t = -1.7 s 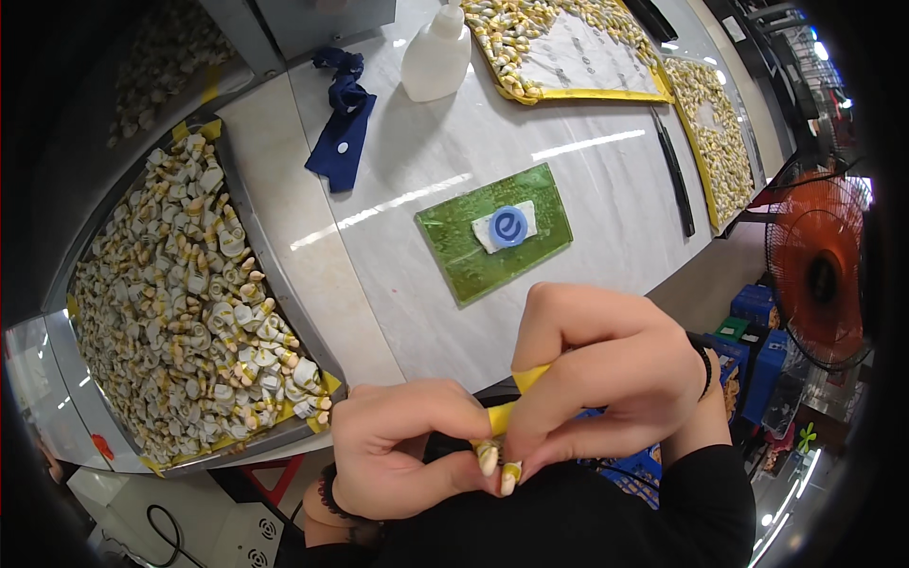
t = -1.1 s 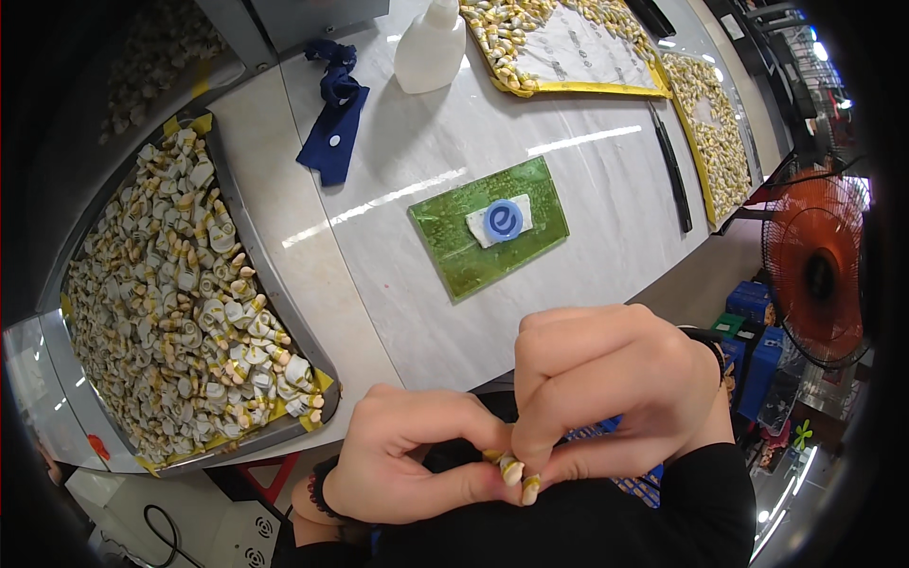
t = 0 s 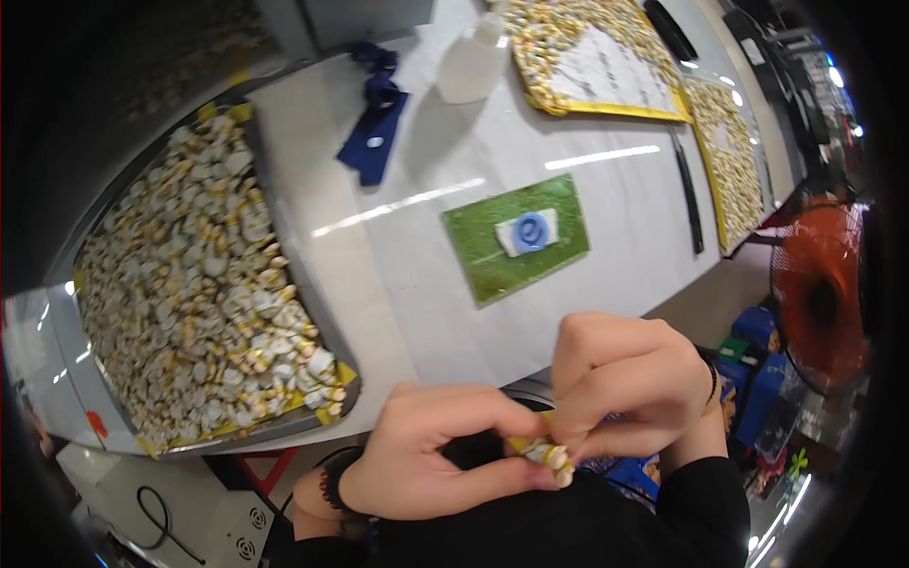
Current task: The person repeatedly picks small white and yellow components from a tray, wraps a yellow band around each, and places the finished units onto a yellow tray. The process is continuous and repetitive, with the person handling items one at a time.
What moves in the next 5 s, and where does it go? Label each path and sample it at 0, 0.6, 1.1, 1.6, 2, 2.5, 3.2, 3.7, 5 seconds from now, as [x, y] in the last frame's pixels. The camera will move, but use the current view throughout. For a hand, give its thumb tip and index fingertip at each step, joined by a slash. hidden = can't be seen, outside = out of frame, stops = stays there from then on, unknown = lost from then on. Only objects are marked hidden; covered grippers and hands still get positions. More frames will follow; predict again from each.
white and yellow figurine torso: hidden hidden hidden hidden [465, 481] [462, 395] [509, 413] [513, 425] [468, 442]
small white and yellow figurine arm: hidden hidden hidden [640, 50] hidden hidden hidden hidden [474, 461]
left hand: [542, 476]/[545, 437] [114, 157]/[109, 122] [102, 138]/[111, 122] [386, 547]/[397, 529] [473, 510]/[484, 457] [448, 417]/[484, 362] [475, 404]/[533, 399] [484, 394]/[540, 414] [469, 473]/[481, 409]
right hand: [561, 464]/[556, 442] [611, 416]/[637, 356] [666, 168]/[688, 77] [633, 57]/[640, 43] [653, 93]/[640, 80] [574, 247]/[557, 236] [550, 382]/[537, 379] [536, 394]/[531, 385] [740, 138]/[739, 136]

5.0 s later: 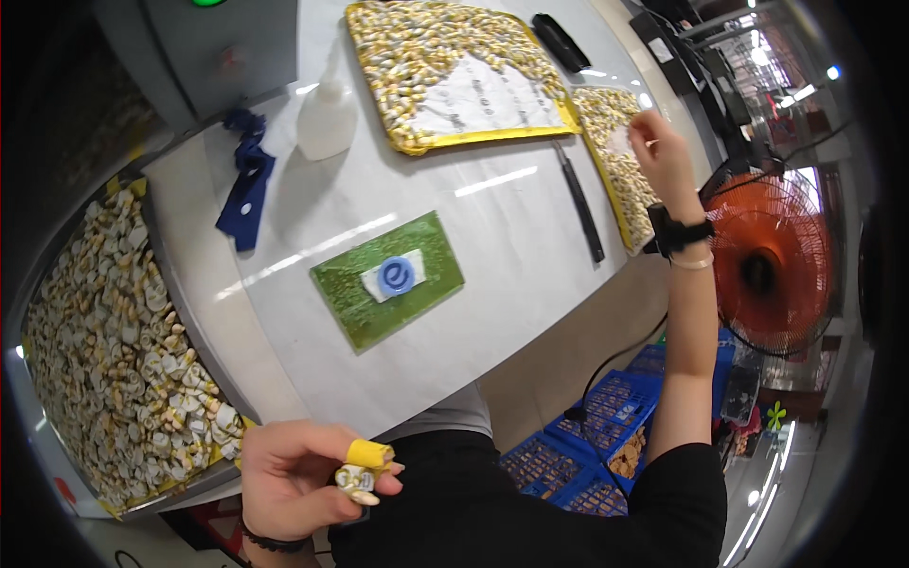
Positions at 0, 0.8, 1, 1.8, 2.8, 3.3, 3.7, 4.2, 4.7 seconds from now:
white and yellow figurine torso: [354, 480] [350, 472] [357, 464] [400, 485] [408, 482] [429, 483] [201, 499] hidden hidden
small white and yellow figurine arm: [364, 497] [382, 484] [387, 483] [434, 495] [407, 483] [428, 483] [230, 515] hidden hidden
small white and yellow figurine arm: hidden hidden [410, 428] [408, 471] [431, 498] [448, 501] hidden hidden hidden
left hand: [358, 508]/[364, 449] [376, 505]/[332, 438] [389, 505]/[339, 439] [427, 485]/[385, 457] [419, 494]/[415, 471] [433, 499]/[429, 477] [215, 483]/[189, 459] [85, 169]/[77, 142] [117, 401]/[109, 374]
right hand: [633, 133]/[633, 132] [428, 286]/[417, 279] [430, 397]/[422, 399] [414, 459]/[424, 458] [431, 499]/[423, 477] [452, 512]/[444, 478] [511, 470]/[483, 402] [541, 345]/[635, 155] [553, 77]/[547, 49]

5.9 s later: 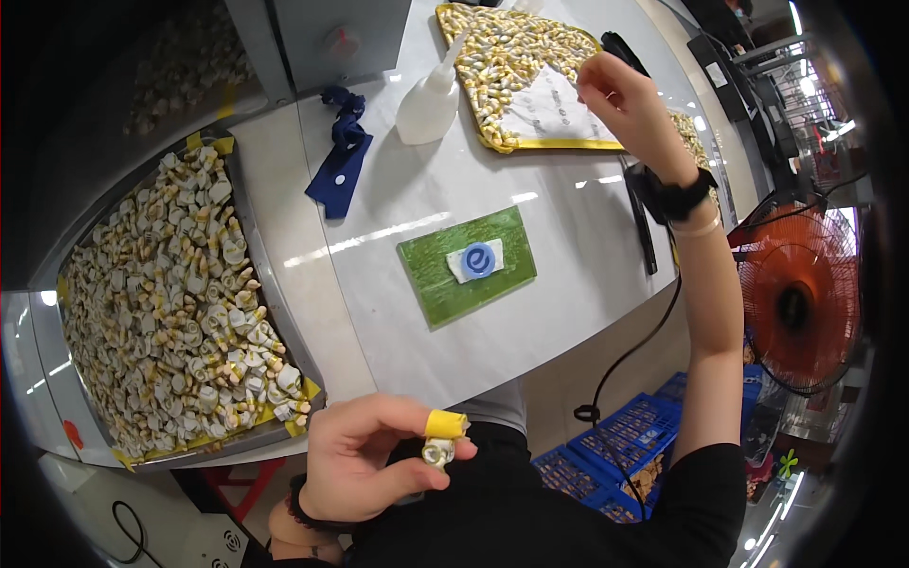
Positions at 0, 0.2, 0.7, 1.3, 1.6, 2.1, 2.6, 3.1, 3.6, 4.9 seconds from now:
white and yellow figurine torso: [438, 452] [426, 447] [416, 441] [442, 423] [459, 435] [437, 436] [416, 436] [405, 441] [389, 445] [405, 437]
small white and yellow figurine arm: hidden [523, 261] [502, 317] [461, 414] [449, 426] [432, 441] [417, 454] [407, 459] [388, 463] [438, 452]
left hand: [443, 480]/[441, 422] [432, 476]/[430, 418] [402, 462]/[416, 413] [408, 406]/[456, 417] [430, 413]/[479, 427] [449, 423]/[462, 411] [413, 458]/[414, 411] [398, 464]/[403, 415] [379, 473]/[388, 421] [442, 471]/[396, 407]
right hand: [582, 94]/[580, 88] [544, 243]/[530, 234] [509, 266]/[500, 259] [494, 385]/[488, 389] [480, 404]/[467, 392] [501, 399]/[492, 384] [683, 175]/[681, 166] [685, 164]/[688, 158] [672, 168]/[673, 165] [505, 297]/[494, 287]

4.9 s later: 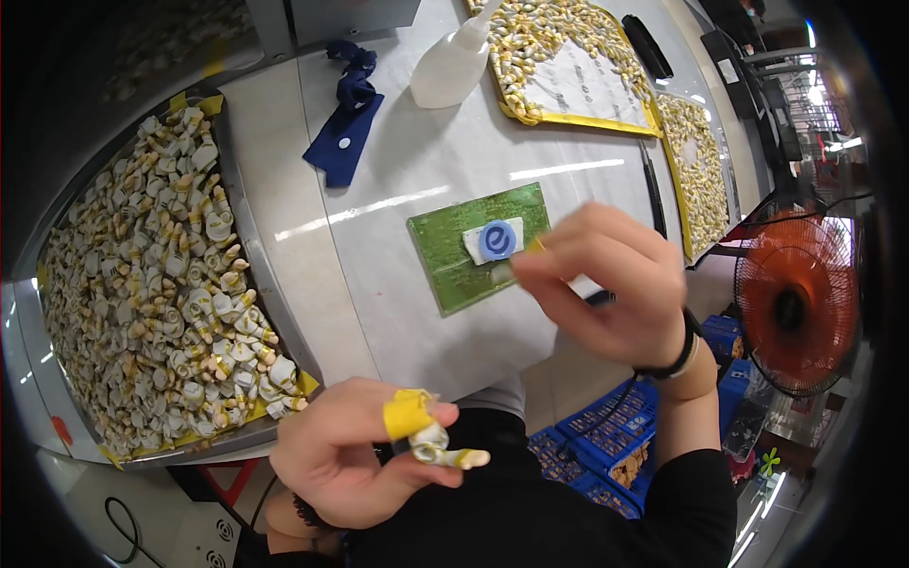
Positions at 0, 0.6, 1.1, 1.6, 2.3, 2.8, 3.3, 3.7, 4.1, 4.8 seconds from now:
white and yellow figurine torso: [429, 443] [480, 456] [484, 447] [479, 439] [500, 456] [513, 449] hidden hidden hidden hidden
small white and yellow figurine arm: [467, 459] [517, 466] [517, 463] [464, 447] [503, 461] [524, 452] hidden hidden hidden hidden
small white and yellow figurine arm: hidden [505, 439] [511, 432] [486, 466] [517, 479] [533, 471] hidden hidden hidden hidden
left hand: [473, 481]/[418, 408] [517, 478]/[479, 434] [511, 457]/[489, 416] [490, 462]/[482, 399] [506, 470]/[505, 426] [512, 467]/[512, 425] [100, 376]/[86, 330] [108, 90]/[108, 67] [58, 257]/[88, 230] [445, 547]/[457, 491]
right hand: [536, 282]/[529, 271] [522, 426]/[526, 423] [531, 427]/[540, 416] [523, 467]/[535, 438] [529, 479]/[534, 444] [524, 457]/[523, 437] [574, 415]/[581, 382] [645, 376]/[655, 347] [678, 125]/[679, 120] [602, 47]/[601, 45]

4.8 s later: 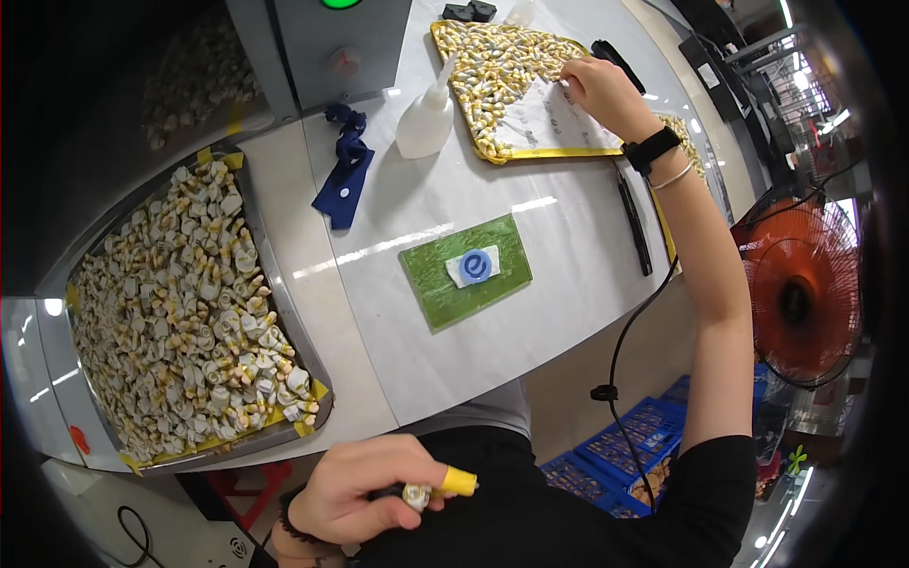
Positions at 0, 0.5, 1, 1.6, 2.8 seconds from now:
white and yellow figurine torso: [416, 496] [407, 442] [428, 417] [453, 431] [485, 446]
small white and yellow figurine arm: hidden hidden hidden [452, 400] [494, 423]
left hand: [427, 522]/[445, 481] [399, 465]/[440, 416] [401, 420]/[444, 396] [427, 409]/[470, 425] [470, 411]/[495, 446]
right hand: [571, 79]/[570, 77] [524, 273]/[501, 267] [516, 282]/[507, 276] [496, 396]/[511, 411] [518, 403]/[571, 423]

